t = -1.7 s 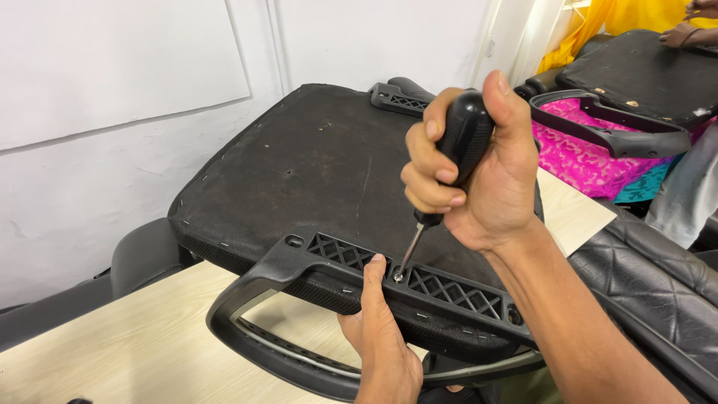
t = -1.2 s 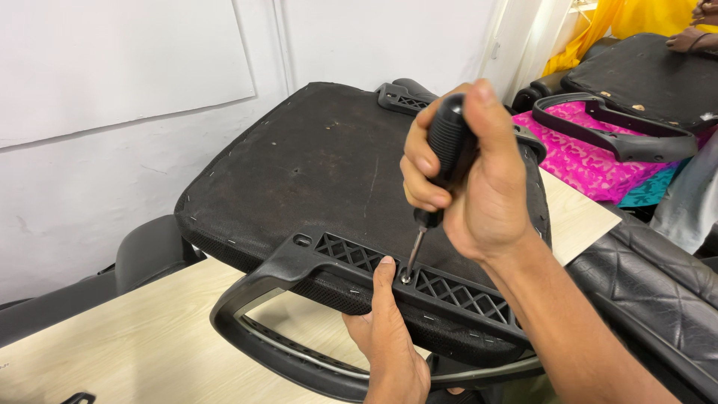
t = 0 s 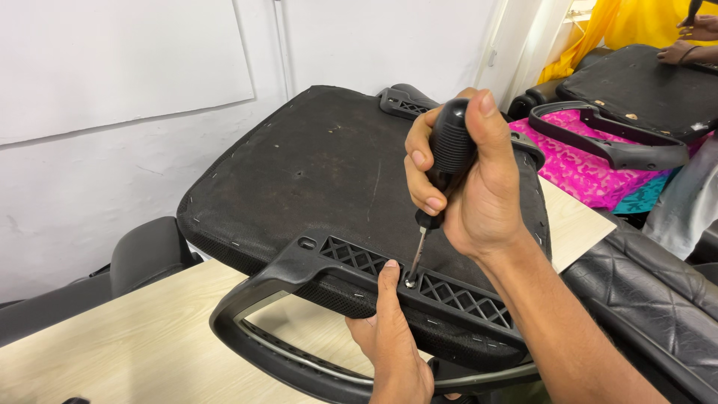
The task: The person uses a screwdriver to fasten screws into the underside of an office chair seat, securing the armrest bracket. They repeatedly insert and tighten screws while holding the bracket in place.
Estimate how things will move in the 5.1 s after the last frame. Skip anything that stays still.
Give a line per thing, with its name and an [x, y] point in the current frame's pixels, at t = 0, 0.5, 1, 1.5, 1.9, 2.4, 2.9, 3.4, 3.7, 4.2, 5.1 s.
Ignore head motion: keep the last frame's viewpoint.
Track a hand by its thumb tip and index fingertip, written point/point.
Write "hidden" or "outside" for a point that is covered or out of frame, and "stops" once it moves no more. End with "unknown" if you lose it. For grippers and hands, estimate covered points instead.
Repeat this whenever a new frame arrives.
black-handled screwdriver: [440, 185] [459, 185] [448, 193] [451, 189] [466, 189] [452, 188] [448, 189] [452, 189] [456, 190] [454, 192] [471, 192]
right hand: [489, 97]/[446, 147] [523, 86]/[455, 152] [505, 94]/[446, 149] [503, 73]/[446, 153] [538, 90]/[466, 145] [517, 92]/[444, 141] [491, 94]/[453, 111] [495, 93]/[457, 114] [495, 97]/[462, 115] [497, 104]/[448, 134] [543, 108]/[475, 142]

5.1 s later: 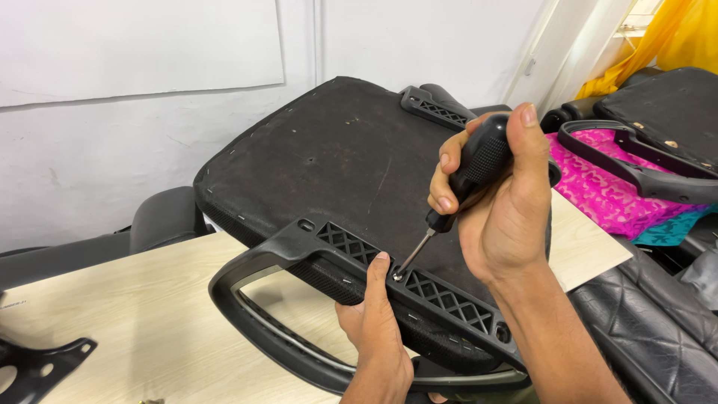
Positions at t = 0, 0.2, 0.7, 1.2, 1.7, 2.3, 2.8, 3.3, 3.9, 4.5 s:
black-handled screwdriver: [462, 189] [463, 188] [467, 187] [451, 182] [423, 188] [441, 179] [435, 185] [442, 184] [451, 184] [444, 184]
left hand: [381, 254]/[366, 273] [380, 253]/[365, 270] [381, 253]/[366, 271] [385, 253]/[365, 276] [384, 256]/[357, 275] [382, 255]/[356, 274] [386, 255]/[348, 283] [385, 256]/[350, 281] [386, 258]/[352, 283] [384, 258]/[359, 275]
right hand: [539, 112]/[473, 141] [542, 108]/[470, 137] [548, 112]/[474, 153] [526, 97]/[451, 143] [489, 102]/[407, 156] [462, 96]/[459, 112] [479, 115]/[452, 138] [484, 105]/[456, 125] [494, 105]/[474, 118] [489, 109]/[453, 124]

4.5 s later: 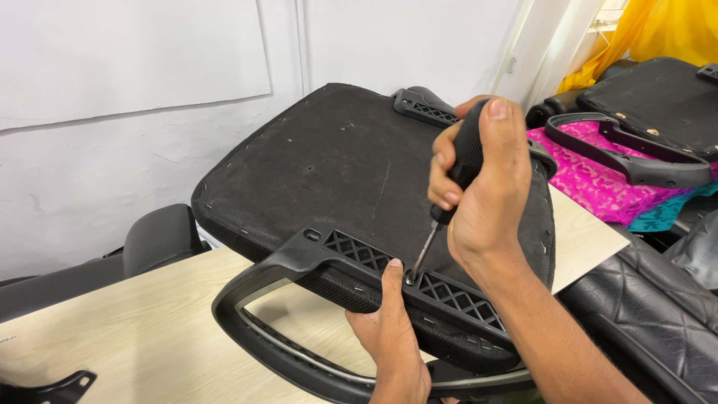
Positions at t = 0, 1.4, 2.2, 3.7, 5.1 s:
black-handled screwdriver: [457, 182] [464, 179] [476, 182] [437, 190] [451, 187]
right hand: [500, 104]/[461, 121] [499, 99]/[480, 118] [525, 99]/[500, 115] [478, 120]/[417, 141] [510, 108]/[443, 130]

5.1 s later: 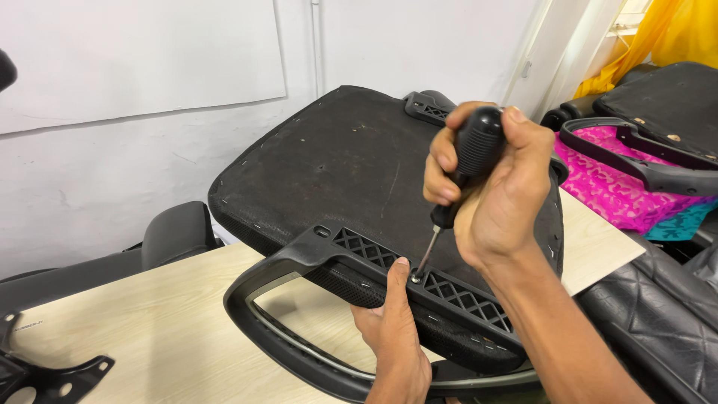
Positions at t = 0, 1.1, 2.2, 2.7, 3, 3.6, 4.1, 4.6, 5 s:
black-handled screwdriver: [459, 185] [441, 175] [459, 184] [462, 181] [464, 182] [456, 180] [447, 185] [459, 180] [463, 179]
right hand: [518, 108]/[453, 129] [463, 98]/[436, 112] [521, 88]/[457, 132] [523, 92]/[460, 126] [531, 101]/[463, 144] [518, 99]/[465, 130] [499, 96]/[431, 140] [520, 98]/[459, 125] [522, 97]/[469, 125]

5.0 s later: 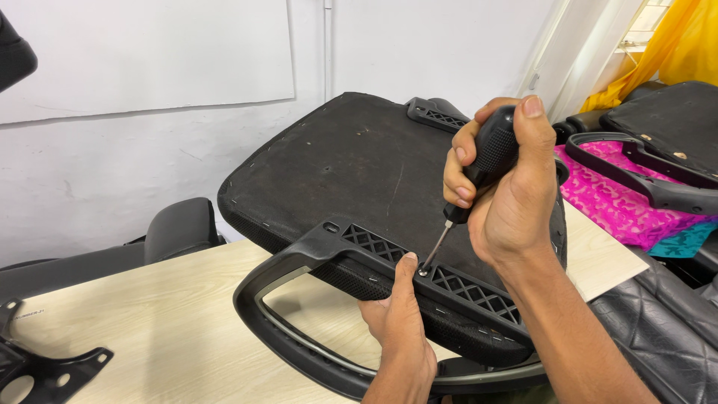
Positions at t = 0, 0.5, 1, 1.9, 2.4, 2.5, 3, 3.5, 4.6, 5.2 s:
black-handled screwdriver: [473, 181] [462, 184] [493, 185] [483, 184] [473, 181] [471, 181] [480, 178] [467, 182] [475, 179] [498, 192]
black chair seat with armrests: [389, 211] [393, 211] [395, 208] [400, 207] [400, 208] [395, 210] [390, 210] [390, 211] [400, 209] [413, 213]
small silver screw: [423, 273] [427, 273] [425, 271] [430, 273] [431, 273] [427, 272] [421, 275] [419, 274] [428, 276] [442, 280]
left hand: [413, 256]/[374, 273] [413, 256]/[387, 264] [412, 256]/[383, 268] [417, 253]/[387, 269] [416, 255]/[385, 270] [412, 256]/[383, 267] [411, 258]/[374, 274] [412, 257]/[371, 279] [416, 259]/[384, 273] [426, 260]/[395, 282]
right hand: [537, 101]/[482, 127] [520, 106]/[453, 143] [575, 103]/[506, 130] [558, 104]/[501, 136] [551, 117]/[466, 137] [525, 111]/[467, 127] [535, 107]/[483, 118] [518, 104]/[473, 127] [530, 97]/[472, 130] [559, 111]/[497, 161]

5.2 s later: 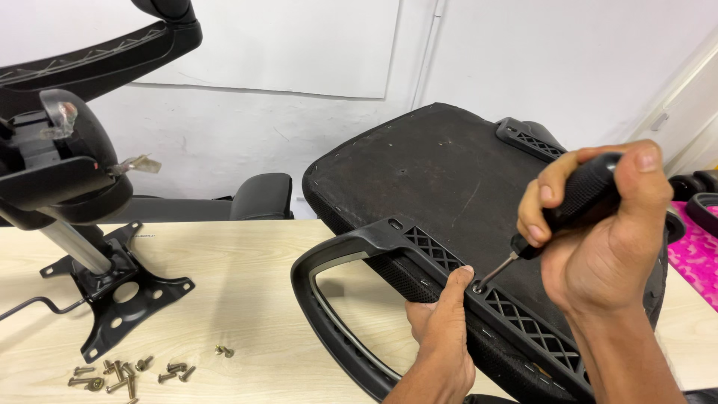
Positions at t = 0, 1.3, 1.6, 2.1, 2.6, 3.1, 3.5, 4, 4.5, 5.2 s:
black-handled screwdriver: [558, 215] [579, 218] [592, 221] [589, 225] [593, 221] [564, 212] [568, 201] [532, 182] [526, 183] [554, 202]
black chair seat with armrests: [467, 224] [480, 225] [484, 225] [480, 224] [468, 227] [462, 225] [453, 225] [441, 221] stops
small silver screw: [478, 288] [496, 294] [498, 296] [497, 294] [487, 292] [474, 292] [473, 286] [472, 273] [484, 278] [493, 281]
left hand: [470, 274]/[434, 288] [477, 272]/[444, 285] [482, 275]/[448, 288] [485, 269]/[448, 298] [473, 274]/[446, 282] [468, 282]/[439, 283] [464, 272]/[443, 277] [461, 262]/[451, 273] [475, 271]/[443, 288] [483, 277]/[443, 300]
right hand: [644, 143]/[565, 185] [674, 150]/[583, 203] [694, 151]/[613, 190] [677, 166]/[617, 184] [690, 153]/[628, 179] [633, 148]/[586, 140] [617, 115]/[622, 120] [556, 103]/[545, 115] [545, 110]/[544, 116] [623, 135]/[582, 139]

